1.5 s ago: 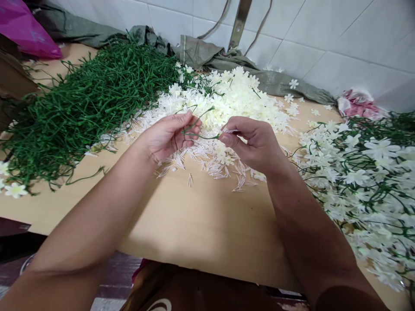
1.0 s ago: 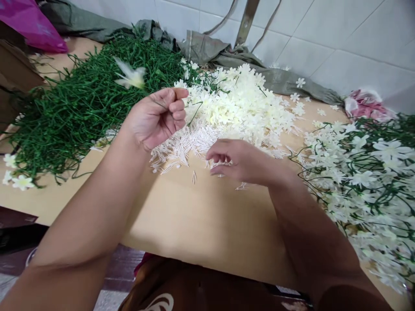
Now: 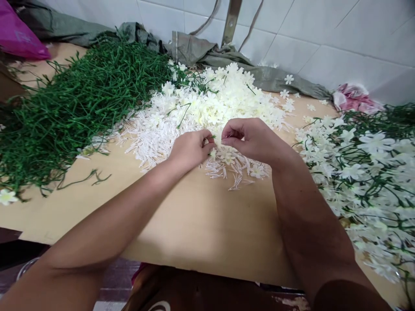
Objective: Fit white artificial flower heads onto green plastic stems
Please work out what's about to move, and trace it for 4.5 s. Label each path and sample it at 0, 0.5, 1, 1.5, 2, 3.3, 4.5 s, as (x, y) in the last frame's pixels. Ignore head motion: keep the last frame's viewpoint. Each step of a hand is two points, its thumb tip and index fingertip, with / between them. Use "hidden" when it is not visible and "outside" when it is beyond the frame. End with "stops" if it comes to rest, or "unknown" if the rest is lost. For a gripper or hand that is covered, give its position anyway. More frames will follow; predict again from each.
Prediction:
green forked stem with white flower: (208, 141) (197, 129) (198, 129) (196, 127) (197, 126) (198, 128) (204, 137)
white artificial flower head: (215, 149) (209, 131) (208, 133) (209, 132) (207, 133) (204, 136) (208, 133)
left hand: (214, 145)/(211, 147) (209, 137)/(202, 138) (214, 137)/(205, 138) (209, 134)/(205, 136) (208, 135)/(203, 138) (202, 135)/(197, 139) (207, 138)/(207, 150)
right hand: (225, 141)/(225, 144) (217, 132)/(219, 135) (214, 136)/(215, 139) (211, 134)/(218, 133) (206, 134)/(214, 136) (200, 136)/(209, 142) (206, 131)/(212, 147)

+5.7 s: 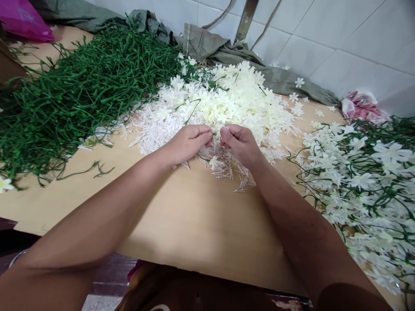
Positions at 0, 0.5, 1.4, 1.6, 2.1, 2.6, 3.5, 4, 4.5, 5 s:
green forked stem with white flower: (215, 138) (215, 139) (215, 145) (218, 144) (217, 141) (218, 140) (218, 138) (219, 140) (217, 144) (333, 141)
white artificial flower head: (219, 132) (217, 132) (216, 133) (220, 129) (219, 129) (221, 130) (220, 128) (222, 131) (219, 136) (343, 120)
left hand: (214, 135)/(208, 147) (214, 137)/(205, 147) (219, 139)/(212, 148) (220, 135)/(215, 145) (219, 133)/(209, 145) (219, 132)/(213, 145) (224, 130)/(208, 144) (230, 133)/(207, 146) (230, 136)/(208, 148) (216, 118)/(214, 134)
right hand: (219, 129)/(224, 146) (217, 131)/(224, 148) (214, 137)/(224, 149) (218, 133)/(224, 147) (219, 131)/(223, 137) (225, 127)/(225, 139) (219, 131)/(221, 142) (220, 139)/(225, 146) (215, 140)/(223, 147) (337, 116)/(345, 123)

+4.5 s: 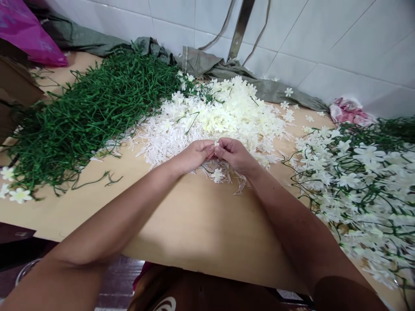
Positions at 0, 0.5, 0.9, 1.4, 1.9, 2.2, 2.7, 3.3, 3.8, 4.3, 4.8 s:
green forked stem with white flower: (215, 151) (315, 146) outside hidden hidden hidden hidden hidden hidden hidden hidden
green forked plastic stem: (194, 120) (194, 120) (194, 120) (194, 120) (194, 120) (194, 120) (193, 121) (233, 138) (220, 149) (188, 133) (217, 149)
white artificial flower head: (217, 144) (321, 128) hidden hidden hidden hidden hidden hidden hidden hidden hidden
left hand: (226, 145)/(208, 156) (214, 129)/(213, 143) (218, 141)/(218, 147) (221, 149)/(220, 152) (223, 152)/(220, 157) (223, 150)/(219, 160) (227, 160)/(220, 169) (228, 138)/(224, 138) (221, 131)/(216, 137) (200, 115)/(200, 126) (225, 152)/(224, 150)
right hand: (213, 148)/(221, 154) (315, 125)/(323, 130) outside (337, 172)/(364, 157) (398, 170)/outside (255, 150)/(249, 151) (200, 115)/(197, 119) (225, 144)/(232, 149) (220, 157)/(221, 157) (216, 158)/(213, 160) (230, 153)/(229, 156)

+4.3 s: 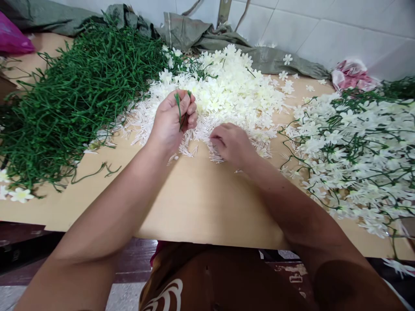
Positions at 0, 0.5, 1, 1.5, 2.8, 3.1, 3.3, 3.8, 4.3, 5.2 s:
green forked plastic stem: (181, 112) (214, 127) (215, 129) (223, 140) (232, 140) (227, 138) (227, 139) (228, 141) (226, 143) (229, 144)
left hand: (192, 90)/(193, 102) (222, 130)/(221, 128) (225, 127)/(220, 133) (225, 141)/(224, 140) (241, 148)/(241, 139) (236, 143)/(237, 140) unknown
right hand: (214, 138)/(211, 142) (228, 131)/(227, 134) (223, 130)/(226, 129) (231, 125)/(236, 127) (236, 137)/(243, 142) (234, 139)/(244, 144) (235, 139)/(243, 144) (238, 137)/(242, 143) (243, 141)/(243, 144) (247, 144)/(244, 149)

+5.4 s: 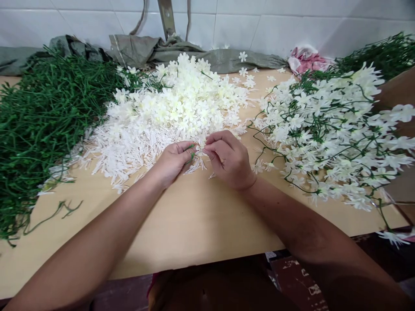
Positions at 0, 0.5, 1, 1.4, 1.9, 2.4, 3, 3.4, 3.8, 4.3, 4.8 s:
green forked plastic stem: (193, 154) (192, 153) (192, 155) (194, 157) (199, 160) stops
left hand: (204, 151)/(199, 151) (205, 152)/(194, 153) (208, 153)/(197, 156) (206, 152)/(194, 160) (199, 152)/(196, 161) (199, 149)/(189, 164) (200, 150)/(189, 164) (202, 153)/(189, 165) (206, 154)/(192, 166) (205, 149)/(192, 162) (202, 149)/(193, 161)
right hand: (207, 149)/(207, 156) (208, 149)/(208, 155) (206, 150)/(208, 156) (202, 153)/(204, 151) (200, 151)/(207, 150) (199, 150)/(208, 150) (197, 153)/(208, 150) (197, 163)/(208, 156) (197, 160)/(207, 156) (200, 153)/(209, 151) (198, 151)/(205, 151)

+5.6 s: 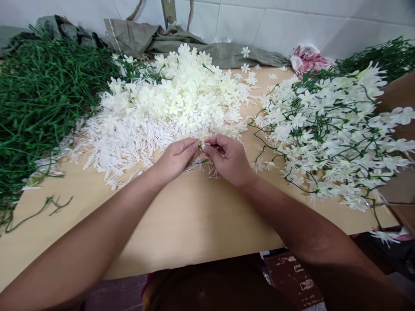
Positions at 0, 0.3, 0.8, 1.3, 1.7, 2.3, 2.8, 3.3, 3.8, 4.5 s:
white artificial flower head: (202, 143) (203, 146) (203, 147) (203, 148) stops
left hand: (202, 144)/(191, 158) (206, 146)/(190, 160) (208, 148)/(189, 162) (208, 149)/(189, 163) (212, 149)/(191, 163) (209, 145)/(188, 160) (209, 149)/(187, 163) (209, 150)/(187, 163) (209, 150)/(189, 162) (210, 146)/(191, 162)
right hand: (203, 148)/(203, 148) (200, 147)/(207, 149) (197, 153)/(207, 152) (199, 155)/(208, 153) (199, 154)/(209, 153) (199, 150)/(208, 151) (199, 159)/(209, 153) (197, 160)/(207, 155) (200, 156)/(209, 153) (198, 153)/(209, 151)

